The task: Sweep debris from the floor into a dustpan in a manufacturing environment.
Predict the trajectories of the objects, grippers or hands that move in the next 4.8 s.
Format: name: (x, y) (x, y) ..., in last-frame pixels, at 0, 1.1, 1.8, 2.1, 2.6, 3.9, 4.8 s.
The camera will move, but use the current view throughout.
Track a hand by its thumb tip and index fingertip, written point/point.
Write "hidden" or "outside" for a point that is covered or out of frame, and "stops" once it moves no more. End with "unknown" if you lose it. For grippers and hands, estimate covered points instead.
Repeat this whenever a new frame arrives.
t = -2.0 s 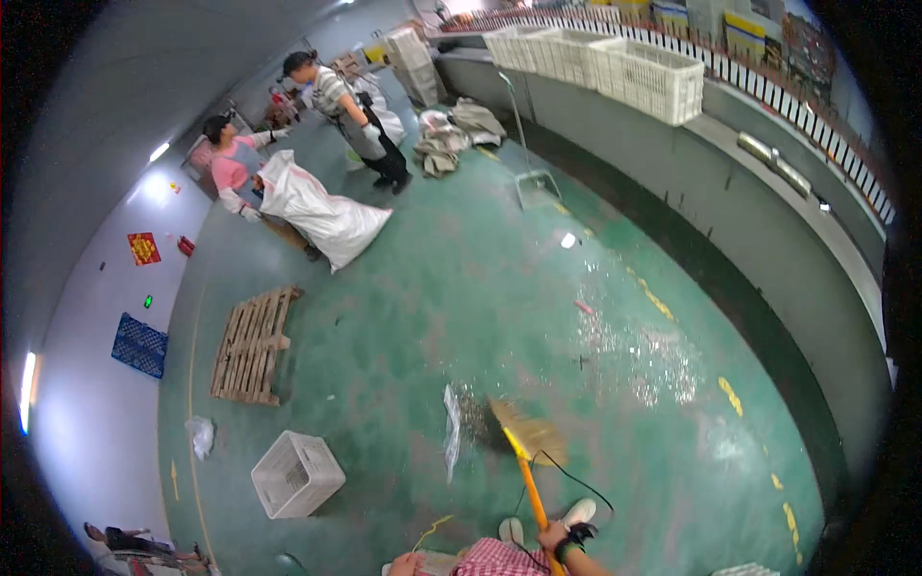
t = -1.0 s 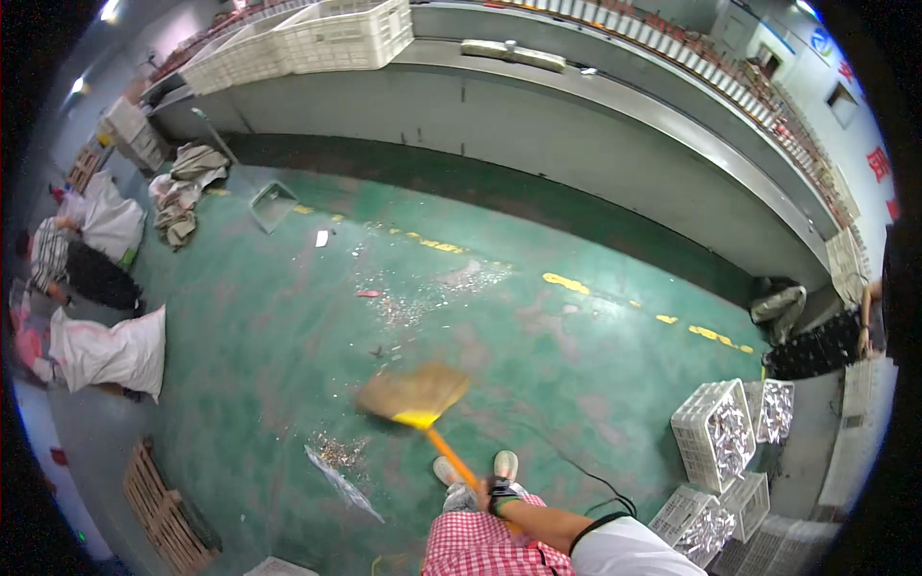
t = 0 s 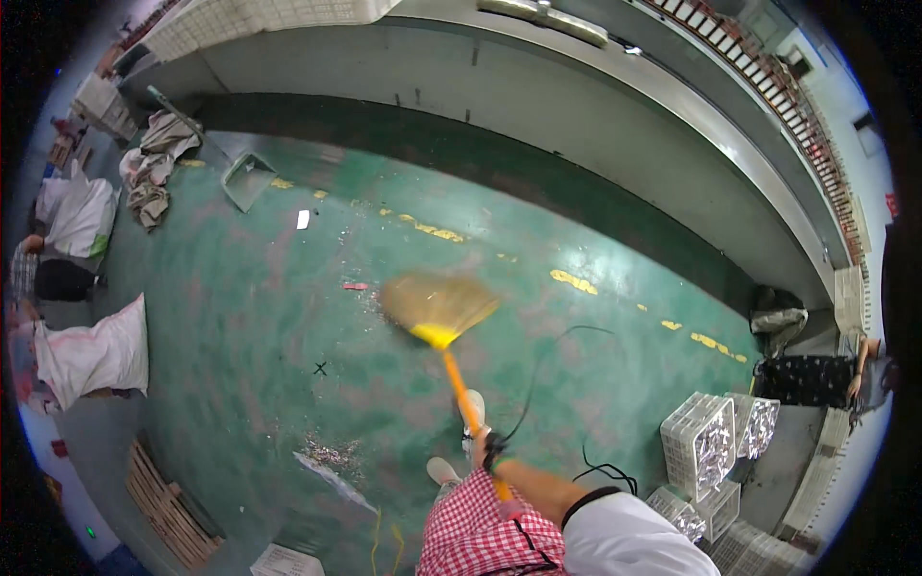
straw broom with orange handle: (447, 356) (349, 351) (465, 157) (372, 255) (410, 122) (323, 86) (266, 114)
long-handled grey-green dustpan: (245, 177) (245, 177) (245, 177) (245, 177) (245, 177) (245, 177) (229, 190)
yellow plastic strap: (386, 543) (339, 514) (315, 404) (334, 383) (322, 383) (115, 211) (140, 134)
left hand: outside (334, 536)/(345, 543) (321, 439)/(338, 445) (330, 426)/(347, 433) (314, 420)/(332, 430) (109, 202)/(108, 199) (135, 145)/(133, 146)
right hand: (474, 443)/(480, 437) (413, 411)/(419, 405) (503, 200)/(510, 202) (436, 309)/(437, 299) (467, 174)/(465, 165) (334, 116)/(339, 116) (275, 130)/(283, 126)

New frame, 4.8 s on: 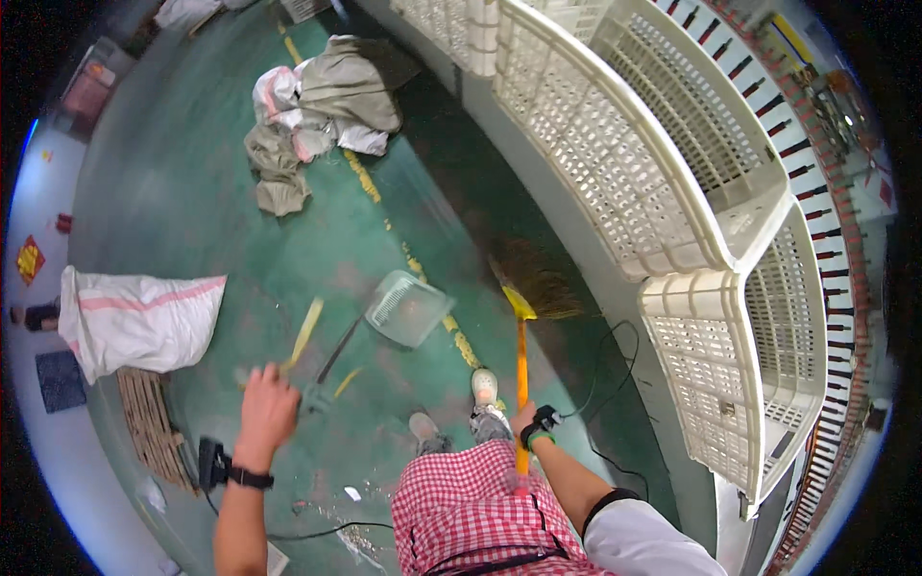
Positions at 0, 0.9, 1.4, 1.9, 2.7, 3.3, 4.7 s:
straw broom with orange handle: (521, 331) (433, 298) (292, 424) (427, 226) (231, 345) (268, 490) (356, 530)
long-handled grey-green dustpan: (402, 310) (329, 473) (379, 502) (357, 459) (401, 479) (430, 486) (335, 412)
yellow plastic strap: (305, 334) outside (324, 565) (305, 536) (393, 550) (402, 574) (233, 503)
left hand: (302, 400)/(296, 399) outside (290, 569)/(288, 563) (280, 557)/(279, 553) outside outside (202, 495)/(198, 484)
right hand: (524, 415)/(534, 406) (473, 366)/(478, 374) (390, 479)/(383, 463) (451, 283)/(457, 280) (294, 344)/(291, 338) (302, 481)/(305, 478) (285, 548)/(283, 544)

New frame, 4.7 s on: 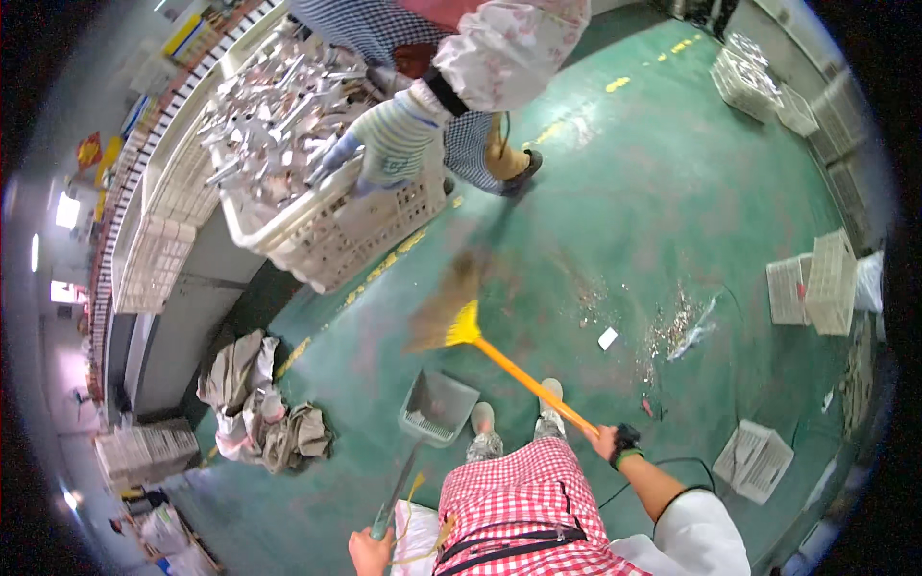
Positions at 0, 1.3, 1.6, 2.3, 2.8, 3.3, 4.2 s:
straw broom with orange handle: (481, 344) (552, 334) (415, 295) (642, 367) (652, 227) (673, 380) (700, 333)
long-handled grey-green dustpan: (435, 412) (443, 402) (435, 353) (466, 266) (563, 246) (672, 206) (720, 175)
yellow plastic strap: (413, 497) (441, 527) (414, 448) (370, 366) (475, 290) (605, 193) (673, 116)
left hand: (388, 532)/(379, 534) (407, 543)/(402, 544) (371, 484)/(364, 481) (336, 334)/(335, 327) (431, 282)/(422, 278) (599, 132)/(585, 139) (673, 79)/(666, 81)
right hand: (583, 433)/(595, 436) (657, 419)/(667, 426) (481, 323)/(497, 324) (651, 472)/(653, 488) (667, 313)/(669, 326) (641, 474)/(626, 487) (662, 372)/(645, 383)

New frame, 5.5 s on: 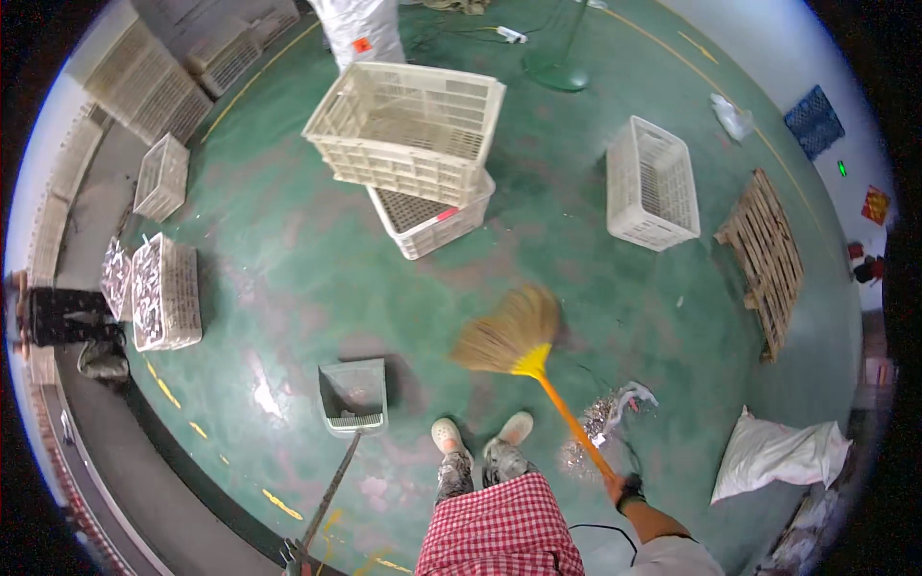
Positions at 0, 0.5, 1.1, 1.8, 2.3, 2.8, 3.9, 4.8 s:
straw broom with orange handle: (545, 382) (542, 292) (626, 341) (644, 432) (616, 497) outside (623, 462) (582, 533)
long-handled grey-green dustpan: (354, 402) (443, 343) (560, 311) (687, 358) (708, 430) (704, 465) (705, 442) (695, 435)
yellow plastic strap: (336, 540) (399, 496) (476, 409) (665, 348) (722, 396) (720, 439) (718, 387) (699, 377)
pile of small debris: (589, 436) (589, 436) (589, 436) (589, 436) (589, 436) (589, 436) (602, 378) (596, 369)
left hand: (304, 567)/(299, 556) (353, 524)/(331, 511) (450, 420)/(437, 397) (673, 329)/(671, 304) (733, 376)/(736, 359) (733, 416)/(737, 403) (729, 382)/(731, 366) (719, 351)/(724, 335)
right hand: (604, 475)/(607, 481) (601, 380)/(606, 387) (647, 474)/(646, 478) (599, 504)/(585, 516) outside outside outside outside

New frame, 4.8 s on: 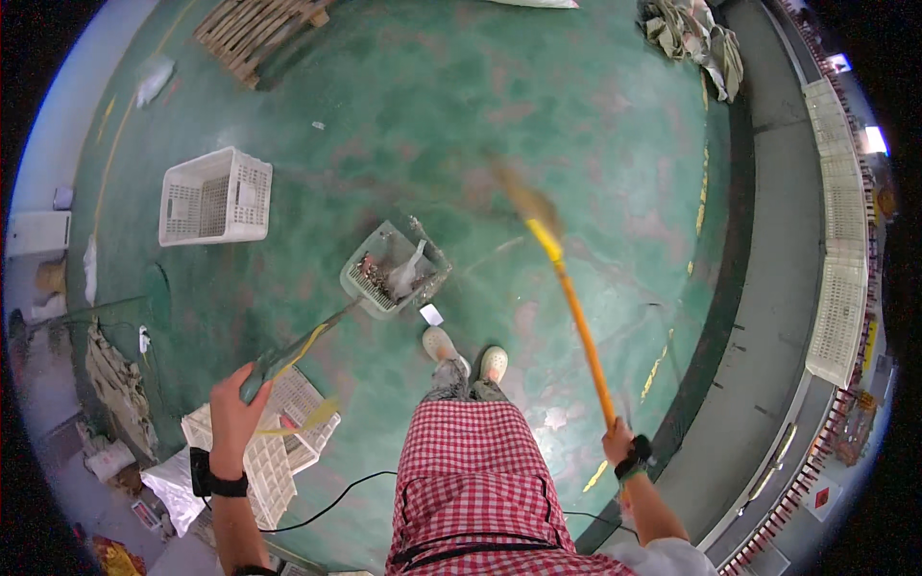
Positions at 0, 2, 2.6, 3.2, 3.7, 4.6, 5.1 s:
straw broom with orange handle: (563, 276) (304, 349) (427, 323) (395, 360) (439, 365) (419, 272) (457, 225)
long-handled grey-green dustpan: (390, 274) (320, 436) (352, 469) (388, 485) (437, 493) (475, 463) (457, 404)
clear plastic wrapper: (406, 271) (369, 382) (380, 430) (405, 447) (447, 446) (477, 396) (468, 337)
small white card: (431, 314) (341, 411) (371, 456) (408, 472) (456, 471) (477, 430) (459, 377)
yellow plastic strap: (300, 418) (364, 558) outside outside outside (592, 541) (552, 504)
pile of small debris: (375, 271) (370, 387) (398, 439) (428, 452) (471, 447) (484, 402) (466, 354)
left hand: (268, 386)/(252, 367) (341, 554)/(326, 549) outside outside outside (561, 553)/(549, 558) (513, 502)/(497, 506)
right hand: (608, 433)/(613, 428) (434, 419)/(447, 424) (542, 344)/(560, 342) (478, 316)/(492, 300) (554, 287)/(563, 270) (527, 241)/(548, 239) (606, 230)/(618, 236)

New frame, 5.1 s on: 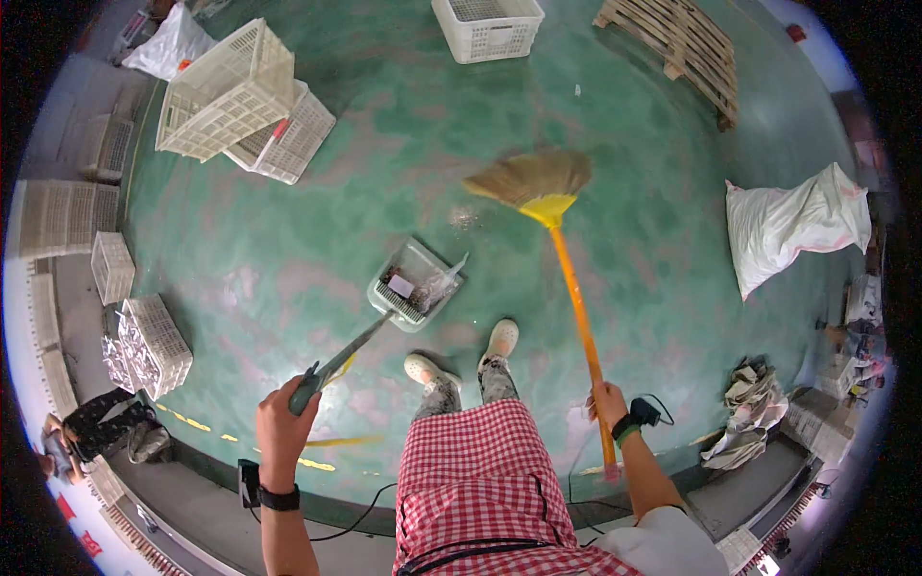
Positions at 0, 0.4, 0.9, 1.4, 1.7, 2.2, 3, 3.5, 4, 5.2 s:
straw broom with orange handle: (558, 239) (558, 252) (508, 270) (482, 314) (581, 269) (492, 308) (421, 321) (620, 314) (661, 195) outside
long-handled grey-green dustpan: (412, 288) (448, 275) (433, 282) (421, 281) (424, 290) (391, 312) (321, 332) (300, 316) outside outside
clear plastic wrapper: (438, 284) (473, 270) (459, 275) (455, 282) (452, 285) (412, 310) (360, 312) (317, 315) outside outside
small white card: (401, 287) (438, 270) hidden hidden hidden hidden hidden hidden hidden hidden
yellow plastic strap: (334, 441) (361, 404) (351, 408) (348, 408) (337, 441) (320, 465) (293, 461) (275, 446) (245, 158) outside
pile of small debris: (405, 289) (439, 276) (429, 280) (413, 275) (419, 293) (389, 315) (336, 319) (293, 322) outside outside
left hand: (317, 395)/(304, 379) (343, 362)/(328, 346) (332, 364)/(316, 349) (325, 365)/(310, 351) (311, 404)/(295, 389) (290, 435)/(276, 424) (278, 437)/(265, 426) (247, 411)/(231, 400) (199, 118)/(184, 118) outside
right hand: (599, 378)/(595, 392) (574, 358)/(578, 369) (581, 409)/(585, 418) (570, 425)/(575, 435) (600, 395)/(600, 410) (582, 442)/(583, 457) (535, 427)/(544, 442) (589, 415)/(591, 429) (634, 282)/(643, 291) outside

